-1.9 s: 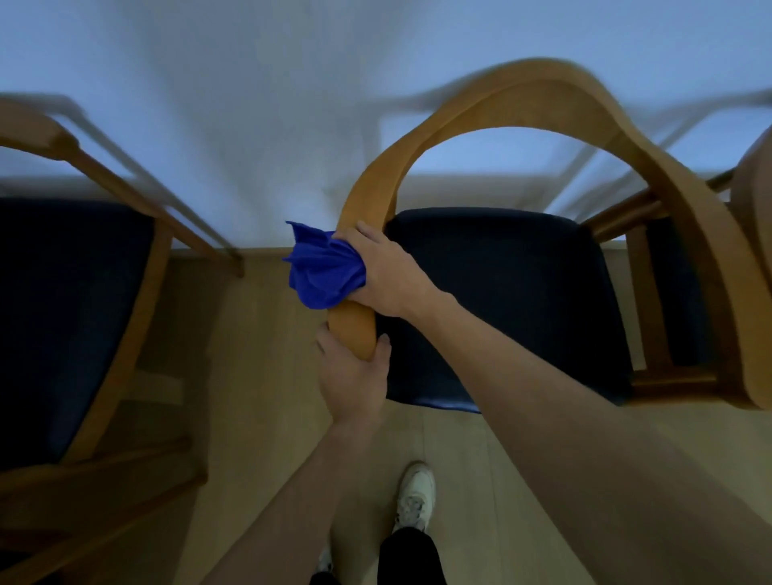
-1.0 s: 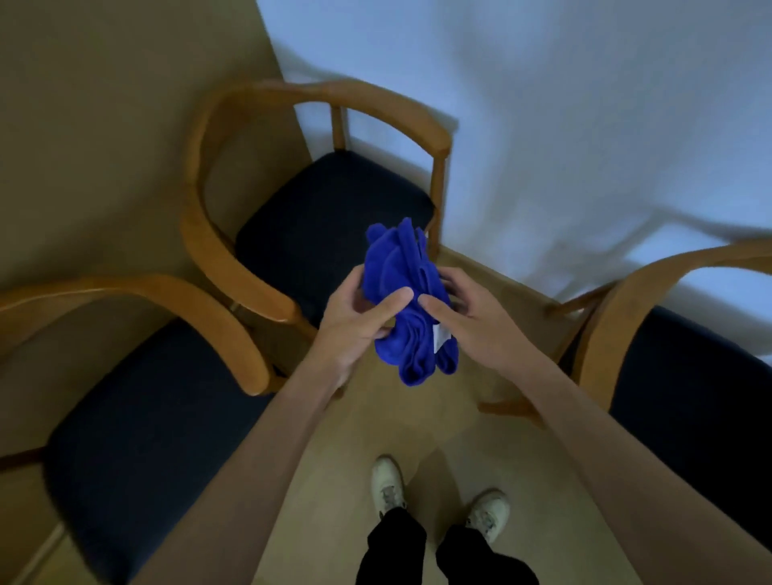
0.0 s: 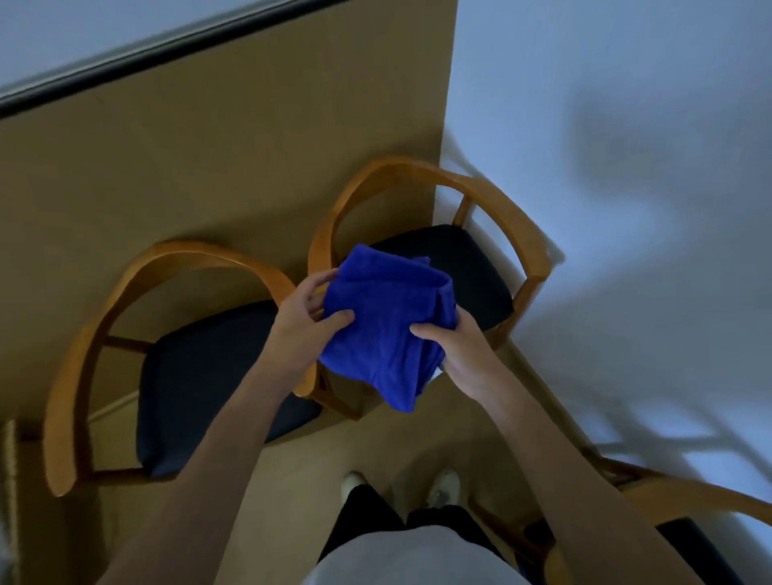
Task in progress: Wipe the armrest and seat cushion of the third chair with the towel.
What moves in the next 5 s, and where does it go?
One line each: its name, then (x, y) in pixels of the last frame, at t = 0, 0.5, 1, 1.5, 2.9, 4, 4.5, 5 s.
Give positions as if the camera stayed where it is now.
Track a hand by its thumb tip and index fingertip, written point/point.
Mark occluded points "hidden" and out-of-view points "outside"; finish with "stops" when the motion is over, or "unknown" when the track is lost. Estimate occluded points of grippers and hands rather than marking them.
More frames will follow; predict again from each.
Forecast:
blue towel: (388, 323) (359, 269) (341, 264) (334, 238) (356, 302) (322, 314) (336, 330) (317, 287)
left hand: (354, 309)/(342, 268) (315, 264)/(322, 232) (308, 245)/(303, 251) (324, 246)/(329, 236) (309, 318)/(301, 304) (312, 325)/(310, 330) (318, 349)/(312, 353) (317, 354)/(307, 347)
right hand: (406, 331)/(408, 301) (374, 273)/(386, 247) (336, 240)/(340, 248) (344, 250)/(324, 220) (392, 289)/(390, 276) (336, 324)/(311, 313) (337, 332)/(313, 327) (317, 300)/(306, 292)

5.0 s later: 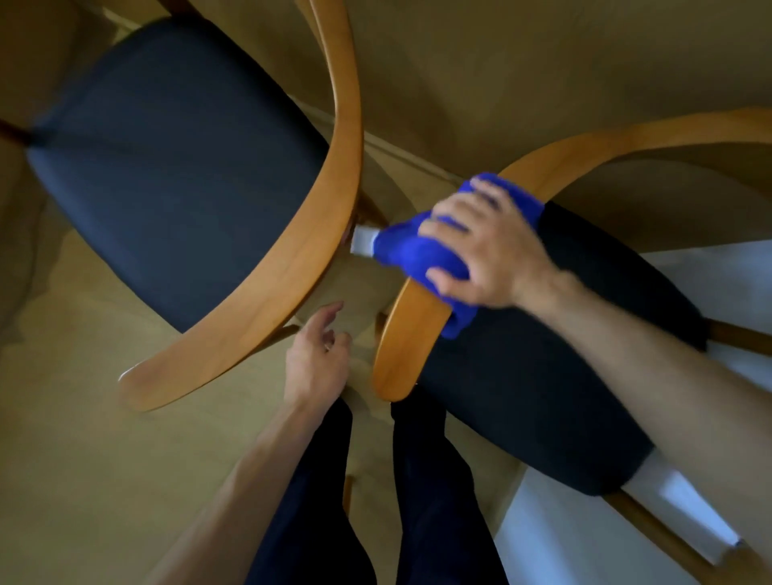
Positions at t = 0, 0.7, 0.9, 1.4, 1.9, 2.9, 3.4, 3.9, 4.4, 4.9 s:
blue towel: (452, 241) (418, 304) (516, 180) (445, 275) (654, 143) (556, 160) (733, 182) outside (744, 203) (770, 282)
left hand: (341, 329)/(342, 297) (332, 280)/(354, 281) (362, 263)/(376, 259) (402, 200)/(412, 195) (565, 219)/(550, 129) (497, 215)/(492, 110) (633, 206)/(691, 106) (706, 169)/(761, 126) (673, 182)/(719, 125) (692, 235)/outside
right hand: (428, 266)/(429, 225) (398, 333)/(391, 291) (491, 193)/(504, 167) (412, 311)/(404, 269) (614, 129)/(643, 125) (520, 145)/(527, 124) (717, 207)/outside (771, 227)/outside (728, 208)/outside (771, 261)/outside

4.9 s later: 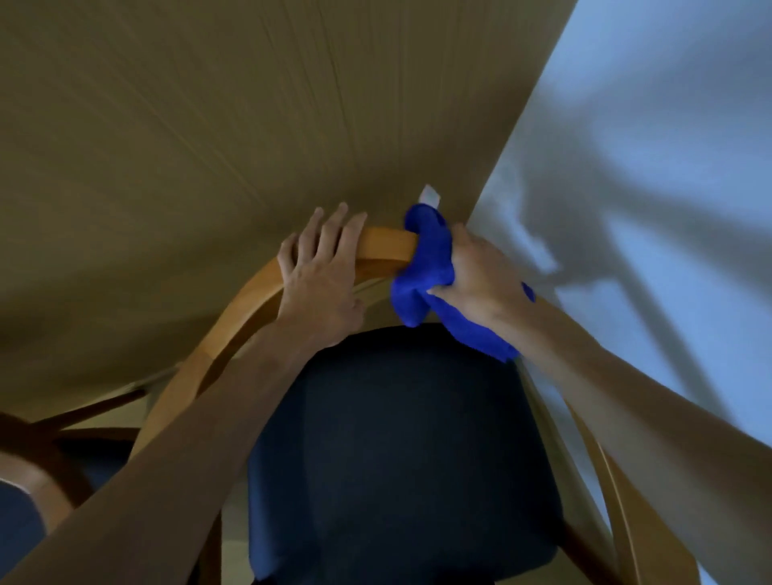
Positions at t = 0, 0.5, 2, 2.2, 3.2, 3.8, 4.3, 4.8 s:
blue towel: (444, 280) (404, 270) (326, 271) (313, 272) (207, 363) (169, 461) (166, 493) outside
left hand: (359, 309)/(359, 213) (369, 292)/(343, 205) (281, 351)/(226, 266) (276, 347)/(226, 271) (195, 449)/(135, 435) (196, 554)/(133, 556) (201, 563)/(128, 563) outside
right hand: (424, 271)/(433, 251) (379, 275)/(411, 236) (296, 272)/(303, 254) (273, 288)/(258, 273) (194, 386)/(189, 373) (188, 487)/(139, 483) (186, 526)/(138, 508) outside

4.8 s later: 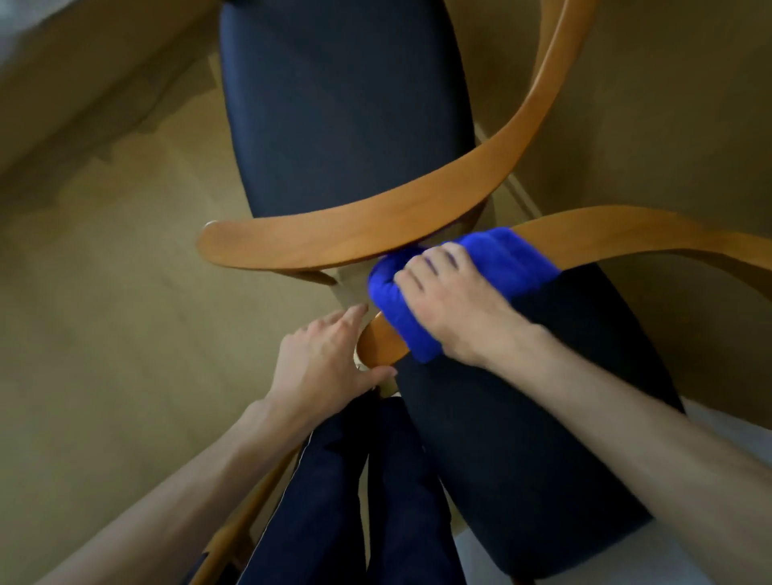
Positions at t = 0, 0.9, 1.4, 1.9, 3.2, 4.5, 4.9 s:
blue towel: (456, 283) (426, 301) (620, 243) outside outside outside outside
left hand: (399, 367)/(368, 312) (360, 381)/(348, 303) (522, 300)/(537, 232) (762, 298)/outside outside outside outside
right hand: (442, 325)/(408, 279) (430, 332)/(394, 284) (606, 260)/(623, 216) outside outside outside outside

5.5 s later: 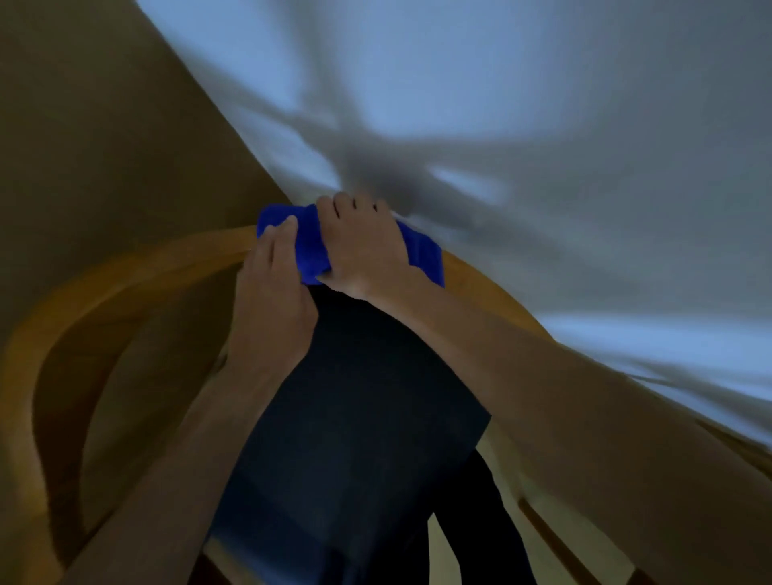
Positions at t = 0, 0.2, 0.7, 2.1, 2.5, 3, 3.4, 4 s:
blue towel: (344, 245) (401, 274) (421, 288) (83, 350) (61, 416) (53, 433) (86, 477) (236, 474)
left hand: (297, 281)/(283, 220) (302, 291)/(286, 225) (326, 317)/(314, 251) (88, 494)/outside (106, 528)/(28, 528) (98, 482)/(86, 473) (64, 541)/(58, 512) (182, 497)/(190, 486)
right hand: (315, 266)/(324, 209) (389, 300)/(412, 232) (394, 302)/(421, 235) (58, 375)/outside (79, 458)/outside (91, 424)/(126, 367) (66, 454)/(92, 423) (232, 423)/(243, 412)

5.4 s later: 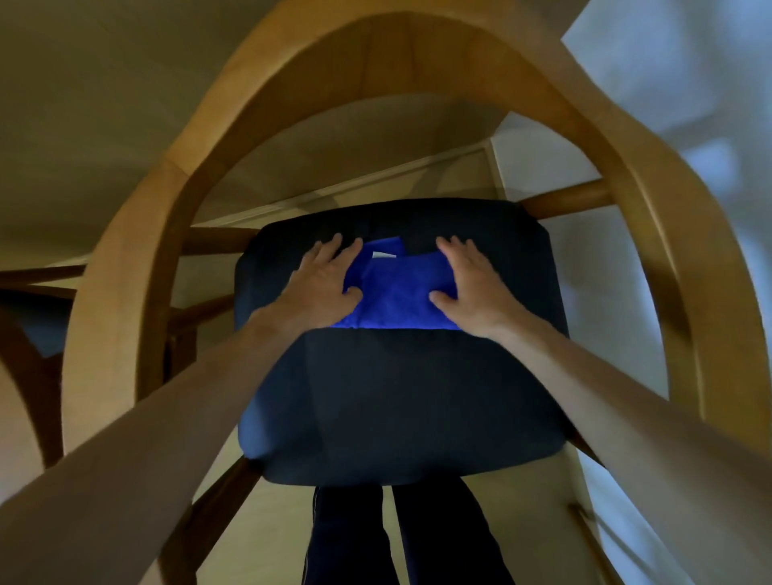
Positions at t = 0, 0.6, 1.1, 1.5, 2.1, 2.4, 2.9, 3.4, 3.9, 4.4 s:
blue towel: (396, 287) (398, 334) (389, 273) (364, 238) (372, 182) (381, 293) (456, 199) (454, 326) (491, 254) (532, 305)
left hand: (357, 290)/(354, 239) (359, 358)/(363, 307) (339, 276)/(342, 244) (319, 252)/(332, 227) (334, 205)/(344, 169) (342, 318)/(362, 277) (423, 207)/(445, 168) (412, 365)/(442, 319) (463, 257)/(495, 225) (493, 302)/(517, 278)
right hand: (430, 293)/(440, 239) (379, 371)/(372, 310) (397, 298)/(383, 255) (385, 260)/(361, 232) (400, 198)/(380, 161) (405, 309)/(371, 269) (480, 223)/(466, 175) (471, 360)/(455, 308) (506, 293)/(505, 246) (553, 337)/(554, 299)

